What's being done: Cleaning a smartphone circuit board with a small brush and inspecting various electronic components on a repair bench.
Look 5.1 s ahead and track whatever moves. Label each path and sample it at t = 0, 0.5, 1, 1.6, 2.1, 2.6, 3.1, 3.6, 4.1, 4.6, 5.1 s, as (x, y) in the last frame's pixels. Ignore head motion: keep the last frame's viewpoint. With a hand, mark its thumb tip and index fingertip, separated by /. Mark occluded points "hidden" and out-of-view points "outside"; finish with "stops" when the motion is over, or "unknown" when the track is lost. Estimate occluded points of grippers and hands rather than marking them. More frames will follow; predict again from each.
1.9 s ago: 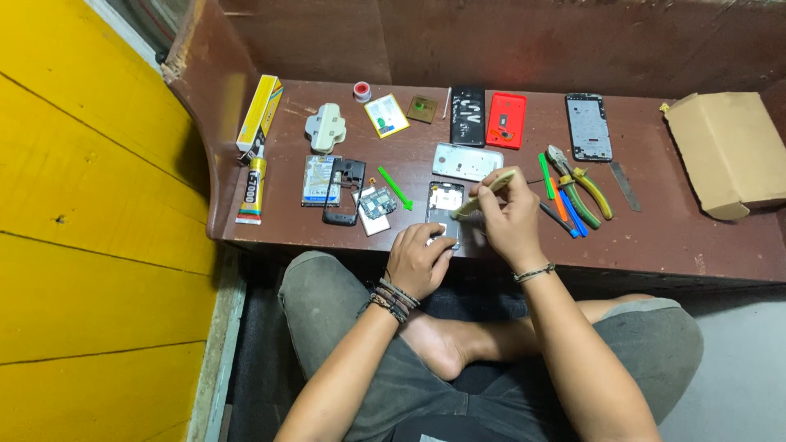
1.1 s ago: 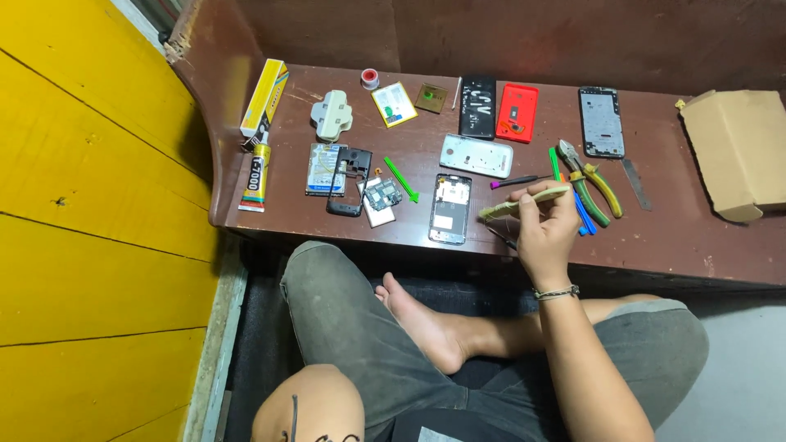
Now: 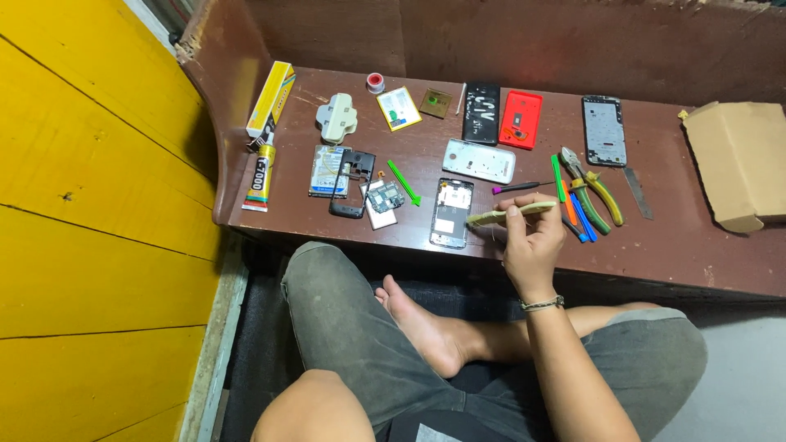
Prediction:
small pale green brush: (510, 214) (509, 215) (514, 213) (513, 211) (510, 211) (507, 214) (516, 212) (510, 209) (489, 214) stops
right hand: (514, 204)/(518, 202) (512, 207)/(515, 205) (517, 206)/(520, 204) (515, 205)/(518, 203) (512, 206)/(514, 203) (509, 207)/(511, 205) (517, 204)/(520, 201) (509, 201)/(511, 197) (491, 210)/(496, 203) (484, 215)/(483, 210) (483, 219)/(476, 209)

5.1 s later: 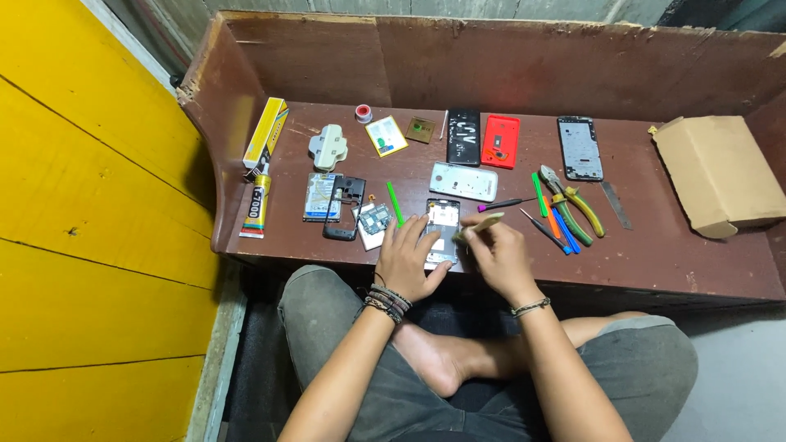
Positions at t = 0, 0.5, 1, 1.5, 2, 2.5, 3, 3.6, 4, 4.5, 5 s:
small pale green brush: (478, 227) (478, 215) (486, 225) (479, 237) (481, 235) (481, 238) (472, 240) (465, 231) (472, 242) (553, 237) (493, 243)
left hand: (451, 262)/(438, 232) (450, 263)/(437, 234) (446, 265)/(437, 239) (443, 264)/(434, 240) (442, 263)/(434, 240) (442, 263)/(434, 240) (442, 263)/(434, 240) (439, 263)/(431, 243) (438, 260)/(430, 245) (457, 274)/(463, 254) (460, 275)/(463, 255)
right hand: (469, 235)/(462, 226) (467, 227)/(459, 218) (470, 235)/(463, 225) (466, 248)/(458, 239) (469, 248)/(461, 238) (468, 250)/(460, 240) (464, 251)/(455, 242) (453, 247)/(449, 237) (469, 253)/(460, 243) (526, 242)/(526, 225) (484, 251)/(492, 239)

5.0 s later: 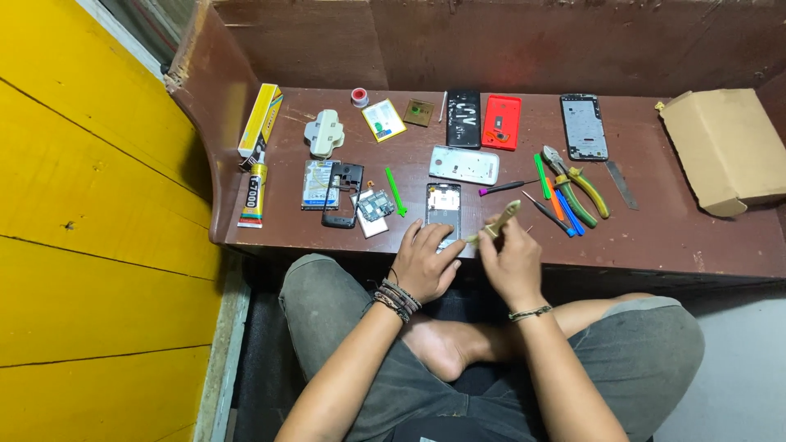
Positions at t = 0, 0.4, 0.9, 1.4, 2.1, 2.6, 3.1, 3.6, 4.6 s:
small pale green brush: (494, 227) (509, 221) (494, 226) (515, 219) (568, 231) (513, 260) (493, 271) (517, 266) (501, 269)
right hand: (485, 236)/(493, 223) (489, 234)/(498, 226) (482, 236)/(488, 227) (505, 228)/(511, 218) (533, 230)/(540, 221) (489, 257)/(486, 251) (482, 264)/(476, 256) (503, 262)/(498, 254) (486, 259)/(480, 251)

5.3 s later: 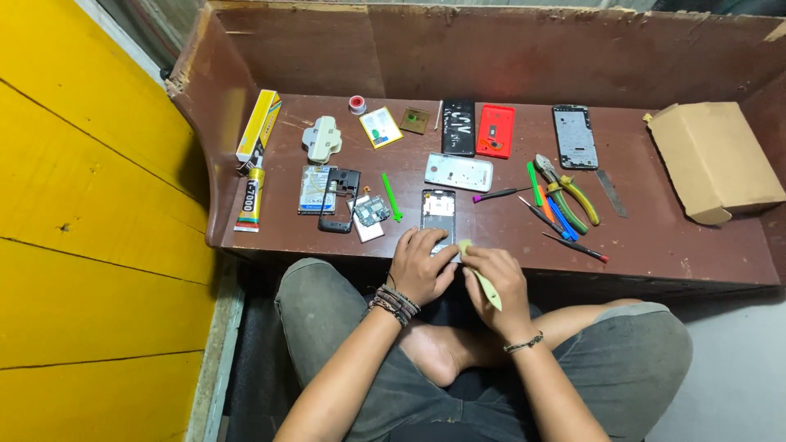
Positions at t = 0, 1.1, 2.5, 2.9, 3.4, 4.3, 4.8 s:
small pale green brush: (479, 275) (494, 268) (522, 280) (484, 280) (461, 268) stops
left hand: (457, 263)/(457, 247) (457, 265)/(458, 249) (439, 257)/(438, 234) (425, 251)/(419, 243) stops
right hand: (471, 268)/(465, 259) (483, 268)/(477, 260) (501, 266)/(498, 257) (465, 274)/(458, 268) (450, 264)/(442, 259) stops

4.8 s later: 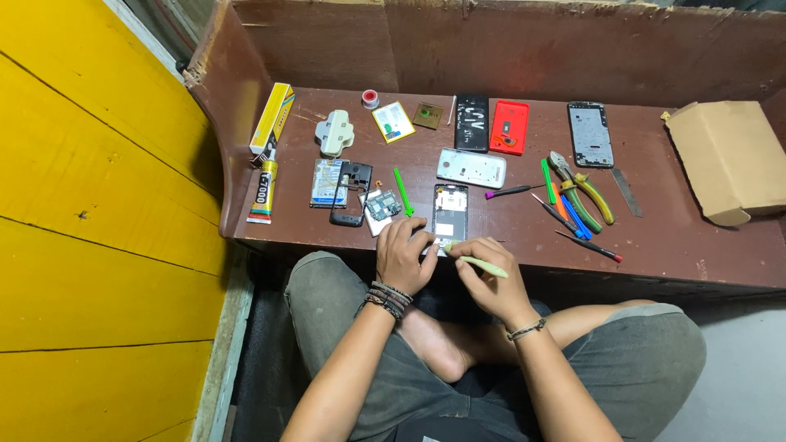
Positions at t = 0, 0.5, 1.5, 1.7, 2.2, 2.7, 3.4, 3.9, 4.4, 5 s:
small pale green brush: (475, 260) (511, 253) (520, 240) (509, 226) (496, 212) stops
opened smartphone chassis with antenna wire: (451, 219) (450, 217) (448, 217) (444, 216) (442, 213) (440, 215) (437, 215) (432, 217) stops
left hand: (436, 244)/(431, 240) (436, 244)/(433, 234) (435, 243)/(430, 234) (433, 242)/(427, 235) (421, 240)/(418, 231) (421, 243)/(417, 232) (443, 247)/(416, 224) (425, 250)/(408, 223) stops
right hand: (461, 260)/(452, 255) (501, 248)/(496, 237) (510, 232)/(509, 226) (504, 228)/(502, 218) (501, 219)/(497, 207) (458, 235)/(455, 223) (460, 233)/(457, 222) (430, 230)/(424, 226) stops

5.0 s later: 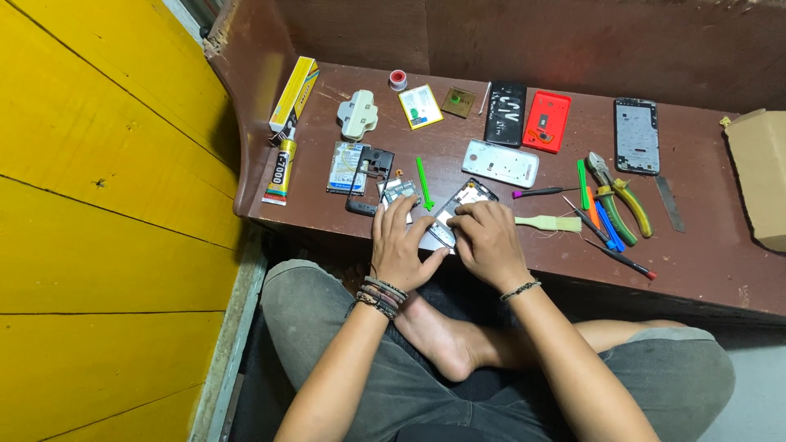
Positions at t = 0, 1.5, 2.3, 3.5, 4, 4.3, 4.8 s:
opened smartphone chassis with antenna wire: (459, 214) (459, 214) (460, 216) (476, 218) stops
left hand: (448, 248)/(433, 220) (450, 248)/(437, 226) (448, 248)/(428, 220) (450, 222)/(455, 200) (450, 221)/(455, 201) (451, 222)/(452, 202) (450, 222)/(449, 205)
right hand: (458, 228)/(452, 222) (457, 229)/(453, 224) (454, 231)/(453, 225) (473, 212)/(470, 209) (471, 212)/(464, 207) (470, 211)/(462, 203) (477, 214)/(472, 211)

